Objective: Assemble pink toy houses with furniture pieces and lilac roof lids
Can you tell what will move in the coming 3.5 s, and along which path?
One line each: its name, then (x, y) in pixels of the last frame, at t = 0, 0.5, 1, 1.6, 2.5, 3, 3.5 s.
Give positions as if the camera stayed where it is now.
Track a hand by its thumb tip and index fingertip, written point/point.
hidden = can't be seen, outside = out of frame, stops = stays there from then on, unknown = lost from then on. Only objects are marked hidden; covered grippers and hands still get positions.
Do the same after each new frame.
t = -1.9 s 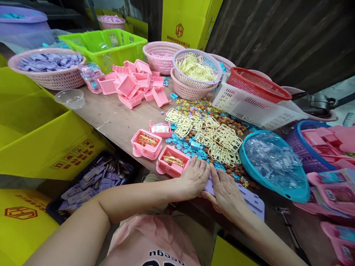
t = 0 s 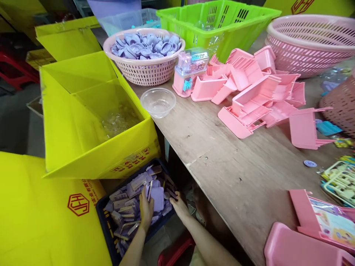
bunch of lilac roof lids: (158, 198) (162, 189) (251, 172) stops
left hand: (149, 198)/(145, 187) (158, 197)/(133, 177) (196, 144)/(187, 129) (146, 190)/(144, 180) (147, 180)/(146, 175) (139, 182)/(139, 178) (131, 209)/(128, 195)
right hand: (171, 198)/(171, 192) (183, 201)/(186, 175) (248, 205)/(266, 184) (248, 208)/(265, 189) (240, 207)/(252, 192) (216, 216)/(227, 203) (160, 225)/(166, 197)

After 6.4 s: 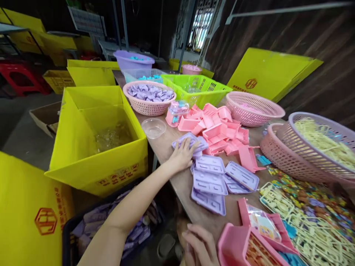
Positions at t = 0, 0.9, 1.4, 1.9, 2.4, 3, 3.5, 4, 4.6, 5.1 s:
lilac roof lid: hidden hidden hidden (123, 262) (238, 171) (240, 174) stops
lilac roof lid: hidden hidden hidden (151, 240) outside hidden outside outside outside outside
left hand: (192, 156)/(200, 141) (141, 235)/(140, 227) (126, 237)/(126, 230) outside/(134, 245) (252, 166)/(239, 156) unknown
right hand: (192, 240)/(183, 236) (186, 220)/(180, 215) (188, 222)/(182, 217) (171, 263)/(166, 236) unknown

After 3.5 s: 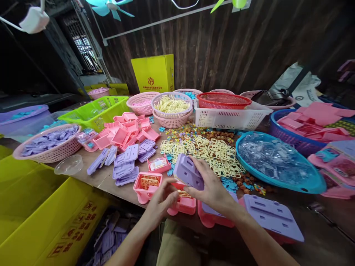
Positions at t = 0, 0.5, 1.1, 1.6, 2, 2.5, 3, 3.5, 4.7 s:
pink toy house: (148, 186) (148, 186) (148, 186) (148, 186) (148, 186) (148, 186) (146, 193) (148, 192) (202, 192)
pink toy house with lilac lid: (272, 219) (272, 219) (272, 219) (272, 219) (272, 219) (272, 219) (272, 219) (272, 219) (278, 226)
lilac roof lid: (131, 153) (131, 153) (131, 153) (131, 153) (129, 153) (146, 174) (147, 182) (148, 182) (201, 186)
lilac roof lid: (189, 172) (178, 192) stops
left hand: (180, 193)/(180, 186) (172, 202)/(169, 168) (182, 207)/(174, 177) unknown
right hand: (185, 187)/(186, 159) (181, 207)/(177, 177) (178, 206)/(178, 179) (177, 187)/(174, 171) (171, 174)/(166, 163) (155, 185)/(147, 161) (150, 195)/(147, 170) (154, 197)/(151, 174) (293, 176)/(283, 168)

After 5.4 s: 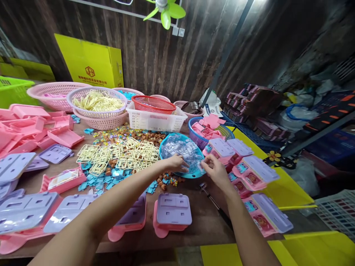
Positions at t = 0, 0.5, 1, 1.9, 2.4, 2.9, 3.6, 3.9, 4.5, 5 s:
pink toy house with lilac lid: (172, 214) (172, 214) (172, 214) (172, 214) (172, 214) (172, 214) (175, 212) (183, 220) (183, 216) (182, 217)
bunch of clear plastic covers: (202, 166) (206, 179) (214, 185) (208, 180) (202, 186) (196, 205) (195, 201) hidden hidden hidden
clear plastic cover: hidden hidden hidden hidden hidden hidden (208, 220) (205, 236) (198, 226) (197, 227)
left hand: (186, 171)/(189, 168) (184, 164)/(185, 166) (199, 161)/(196, 156) (201, 164)/(198, 162) (207, 179)/(204, 182) (213, 196)/(211, 192) (165, 217)/(182, 196) (184, 218)/(183, 198) (181, 202)/(178, 198) (181, 204)/(178, 200)
right hand: (200, 162)/(203, 164) (210, 169)/(211, 169) (215, 177)/(213, 172) (210, 171)/(211, 168) (212, 182)/(208, 186) (199, 199)/(198, 202) (212, 210)/(212, 212) (206, 220)/(206, 212) (205, 212)/(199, 207) (201, 213)/(197, 210)

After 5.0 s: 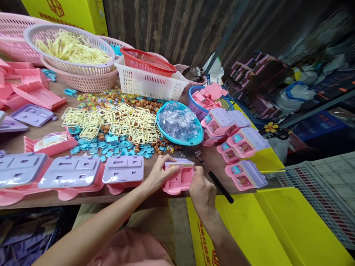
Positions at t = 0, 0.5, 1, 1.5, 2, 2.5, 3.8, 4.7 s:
pink toy house with lilac lid: (123, 174) (123, 174) (123, 174) (123, 174) (123, 174) (123, 174) (123, 174) (137, 175)
pink toy house with lilac lid: (179, 177) (178, 175) (174, 173) (176, 170) (175, 169) (176, 168) (177, 171) (180, 176)
clear plastic cover: (197, 183) (196, 183) (191, 178) (191, 178) (185, 173) (179, 169) (179, 174) hidden
left hand: (179, 167)/(176, 163) (178, 170)/(176, 164) (173, 172)/(172, 166) (173, 161)/(175, 161) (173, 158)/(174, 158) (173, 158)/(174, 158) (179, 169)/(173, 165) (129, 181)/(139, 157)
right hand: (196, 173)/(193, 171) (208, 171)/(200, 166) (180, 150)/(178, 149) (194, 150)/(195, 150) (180, 174)/(175, 172) (180, 176)/(174, 175) (175, 179)/(183, 166) (191, 161)/(186, 157)

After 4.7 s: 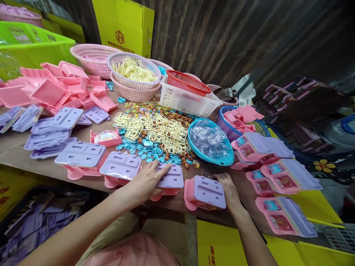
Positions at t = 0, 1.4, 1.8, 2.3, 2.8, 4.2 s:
clear plastic cover: hidden hidden (217, 174) (193, 193) (191, 187) (183, 180)
left hand: (159, 186)/(171, 165) (168, 182)/(167, 166) (167, 178)/(167, 165) (169, 176)/(167, 164) (171, 170)/(168, 163) (171, 169)/(171, 162)
right hand: (216, 181)/(211, 176) (212, 175)/(210, 167) (222, 172)/(217, 169) (196, 195)/(197, 186) (193, 182)/(193, 187) (188, 179)/(183, 175)

